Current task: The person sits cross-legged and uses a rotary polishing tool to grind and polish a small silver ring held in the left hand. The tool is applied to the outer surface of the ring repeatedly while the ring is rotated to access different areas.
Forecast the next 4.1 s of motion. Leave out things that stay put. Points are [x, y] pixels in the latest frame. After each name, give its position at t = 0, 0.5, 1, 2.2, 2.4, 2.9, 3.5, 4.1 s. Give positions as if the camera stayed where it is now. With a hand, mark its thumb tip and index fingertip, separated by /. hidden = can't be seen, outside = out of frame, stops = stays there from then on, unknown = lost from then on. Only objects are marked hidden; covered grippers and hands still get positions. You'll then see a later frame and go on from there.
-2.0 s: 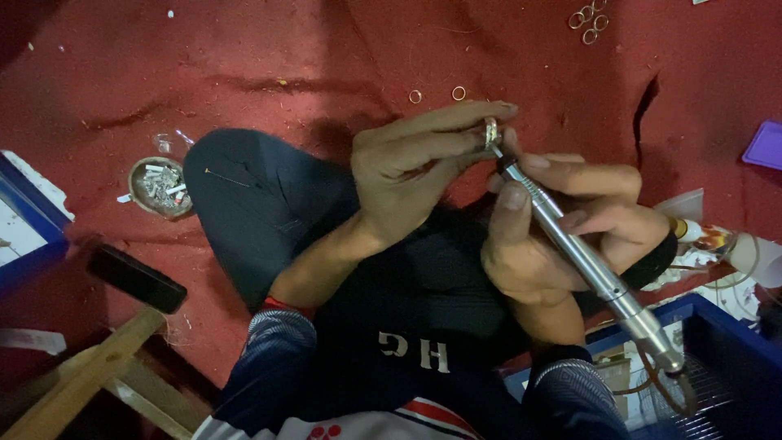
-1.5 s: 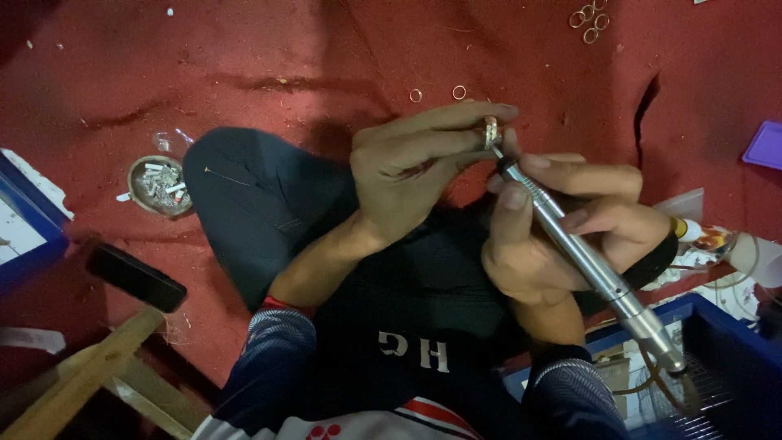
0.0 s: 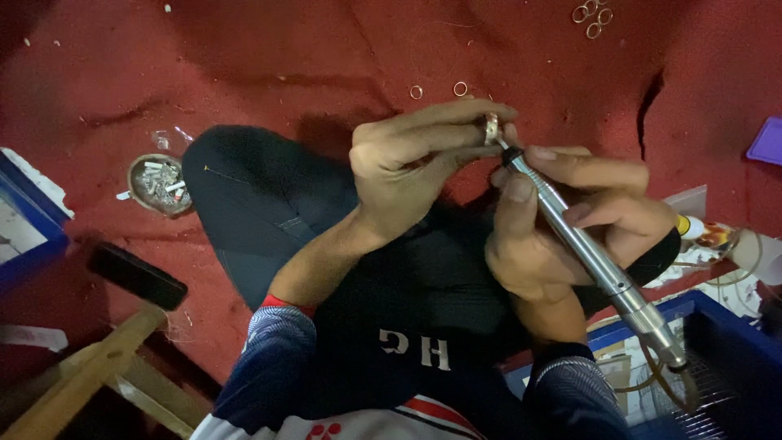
small silver ring: [491, 128] [489, 129] [486, 130] [487, 130] [486, 131] [485, 128] [489, 128] [486, 101]
silver rotary polishing tool: [589, 254] [584, 254] [579, 256] [581, 252] [579, 251] [578, 250] [599, 250] [725, 198]
left hand: [489, 150]/[497, 135] [484, 150]/[493, 140] [481, 154]/[487, 145] [490, 148]/[500, 142] [492, 149]/[499, 145] [478, 140]/[485, 147] [490, 148]/[496, 143] [501, 136]/[497, 100]
right hand: [518, 180]/[586, 205] [517, 182]/[582, 209] [510, 184]/[573, 215] [517, 182]/[578, 212] [510, 182]/[576, 206] [513, 177]/[574, 207] [531, 180]/[596, 205] [660, 142]/[716, 155]

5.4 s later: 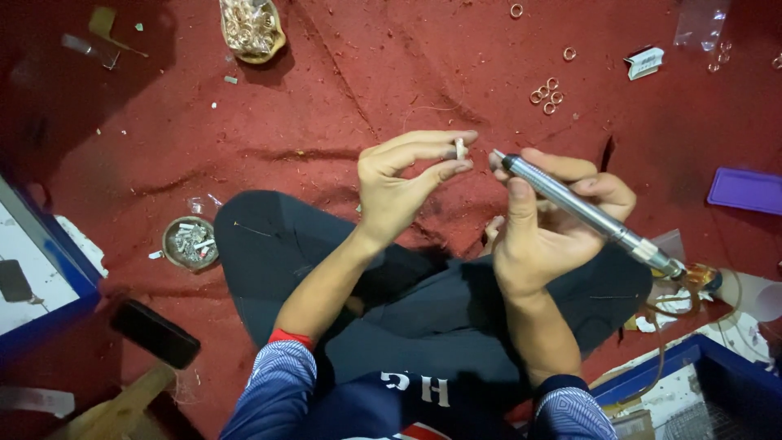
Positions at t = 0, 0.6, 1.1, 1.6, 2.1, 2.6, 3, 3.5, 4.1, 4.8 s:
small silver ring: [459, 149] [460, 152] [463, 163] [460, 171] [462, 174] stops
silver rotary polishing tool: [589, 215] [572, 228] [570, 239] [552, 248] [557, 247] [557, 246] [556, 248] [555, 249] [555, 253] [556, 256]
left hand: [472, 164]/[465, 153] [470, 168]/[473, 154] [462, 171]/[472, 169] [453, 173]/[463, 180] [451, 177]/[464, 181] [453, 179]/[467, 184] stops
right hand: [518, 176]/[578, 191] [506, 193]/[564, 206] [504, 198]/[562, 213] [481, 201]/[542, 222] [485, 200]/[544, 217] [486, 202]/[547, 220] [481, 201]/[542, 219] [479, 203]/[540, 219] stops

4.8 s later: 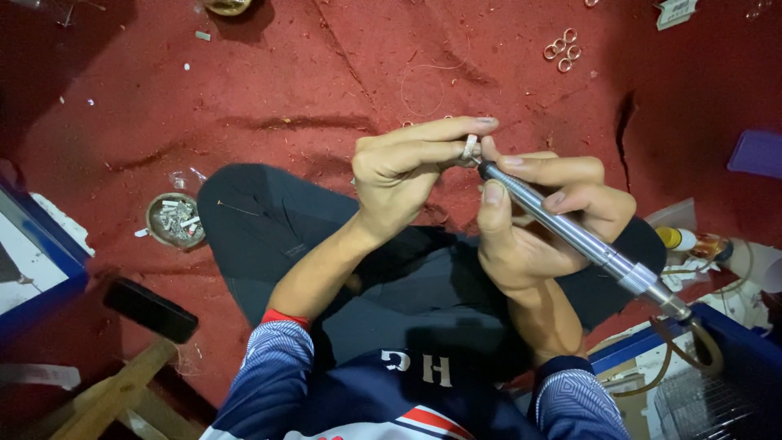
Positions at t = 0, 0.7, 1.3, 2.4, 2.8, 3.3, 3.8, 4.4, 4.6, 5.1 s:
silver rotary polishing tool: [579, 238] [579, 240] [576, 240] [572, 242] [573, 245] [567, 247] stops

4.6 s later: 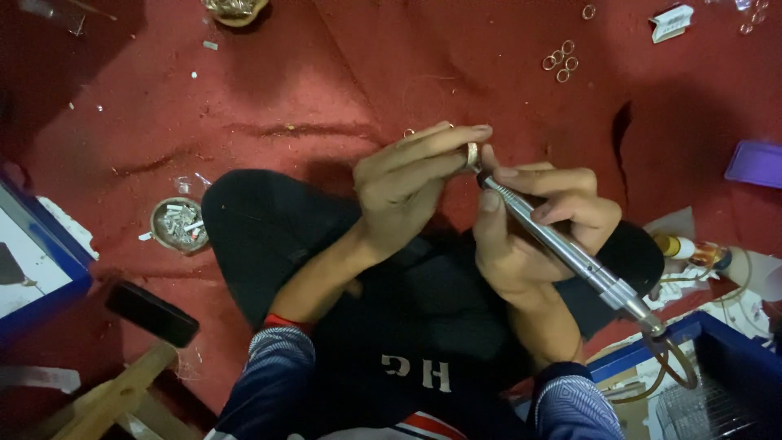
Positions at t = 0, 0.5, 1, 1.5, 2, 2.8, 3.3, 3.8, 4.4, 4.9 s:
small silver ring: [472, 155] [471, 153] [468, 154] [468, 153] [466, 152] [467, 153] [464, 152] [461, 152] [458, 162] [457, 164]
silver rotary polishing tool: [566, 249] [564, 253] [562, 254] [561, 251] [559, 248] [555, 251] [625, 219] [630, 174] [574, 250] [557, 262]
left hand: [459, 160]/[477, 157] [457, 156]/[475, 160] [464, 165]/[474, 161] [462, 161]/[477, 162] [464, 162]/[474, 161] [461, 164]/[472, 157] [463, 164]/[469, 156] [464, 159]/[475, 154] [464, 172]/[475, 165] [453, 168]/[463, 173]
right hand: [488, 191]/[546, 210] [488, 191]/[544, 211] [486, 195]/[543, 212] [490, 190]/[544, 209] [489, 185]/[542, 207] [483, 192]/[535, 206] [574, 167]/[627, 184] [572, 151]/[620, 151] [502, 195]/[575, 214] [479, 199]/[547, 229]

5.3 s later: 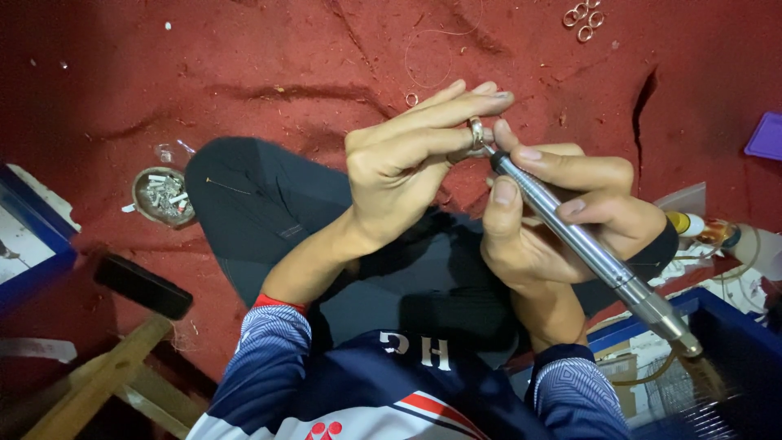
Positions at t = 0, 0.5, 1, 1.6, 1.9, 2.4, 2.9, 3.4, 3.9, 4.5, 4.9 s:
left hand: [465, 137]/[483, 142] [465, 138]/[482, 143] [470, 143]/[490, 142] [471, 140]/[484, 143] [471, 143]/[485, 147] stops
right hand: [503, 180]/[577, 206] [496, 178]/[575, 206] [499, 177]/[578, 206] [499, 171]/[576, 203] [503, 174]/[575, 202] [503, 175]/[573, 203] [502, 177]/[571, 205] [501, 176]/[562, 204] [499, 175]/[550, 213] [496, 177]/[558, 205] [501, 179]/[571, 200]

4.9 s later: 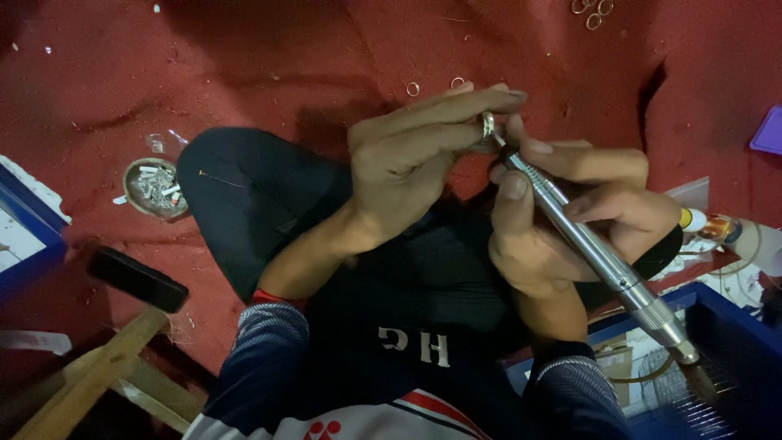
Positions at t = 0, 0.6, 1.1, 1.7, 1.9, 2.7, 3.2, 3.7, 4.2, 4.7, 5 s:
small silver ring: [487, 127] [486, 126] [492, 139] [487, 144] [498, 135] [495, 147] stops
silver rotary polishing tool: [594, 249] [595, 250] [638, 258] [711, 217] [705, 210] [620, 272] stops
left hand: [484, 139]/[500, 134] [482, 144]/[498, 141] [500, 162]/[507, 146] [514, 169]/[492, 144] [518, 166]/[505, 129] [486, 158]/[495, 160] stops
right hand: [512, 173]/[586, 196] [514, 173]/[586, 198] [561, 190]/[631, 212] [647, 156]/[690, 175] [635, 151]/[684, 168] [530, 203]/[615, 220] [528, 199]/[612, 216] [526, 200]/[607, 220] stops

